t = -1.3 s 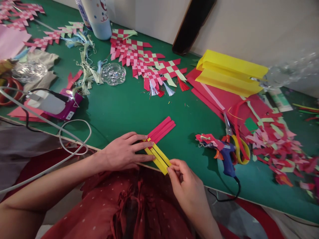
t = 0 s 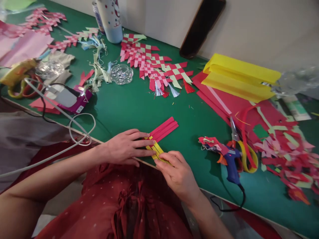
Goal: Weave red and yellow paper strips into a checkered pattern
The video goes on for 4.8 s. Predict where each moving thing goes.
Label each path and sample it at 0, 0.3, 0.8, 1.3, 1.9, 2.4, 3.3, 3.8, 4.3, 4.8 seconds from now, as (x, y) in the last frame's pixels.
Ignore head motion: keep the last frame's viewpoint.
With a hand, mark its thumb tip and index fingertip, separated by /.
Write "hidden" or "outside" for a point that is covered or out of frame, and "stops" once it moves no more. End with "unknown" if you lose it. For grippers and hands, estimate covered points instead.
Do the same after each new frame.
left hand: (140, 164)/(155, 153) (141, 156)/(150, 146) (149, 173)/(151, 147) (150, 175)/(151, 148) (148, 170)/(149, 149) (149, 172)/(150, 148) (148, 142)/(155, 135) (150, 141)/(152, 139) (148, 134)/(150, 130) (147, 133)/(151, 133)
right hand: (159, 164)/(153, 161) (160, 165)/(153, 163) (161, 164)/(154, 162) (165, 150)/(153, 140) (162, 140)/(149, 134) (177, 130)/(165, 120) (189, 164)/(186, 154) (160, 162)/(153, 155) stops

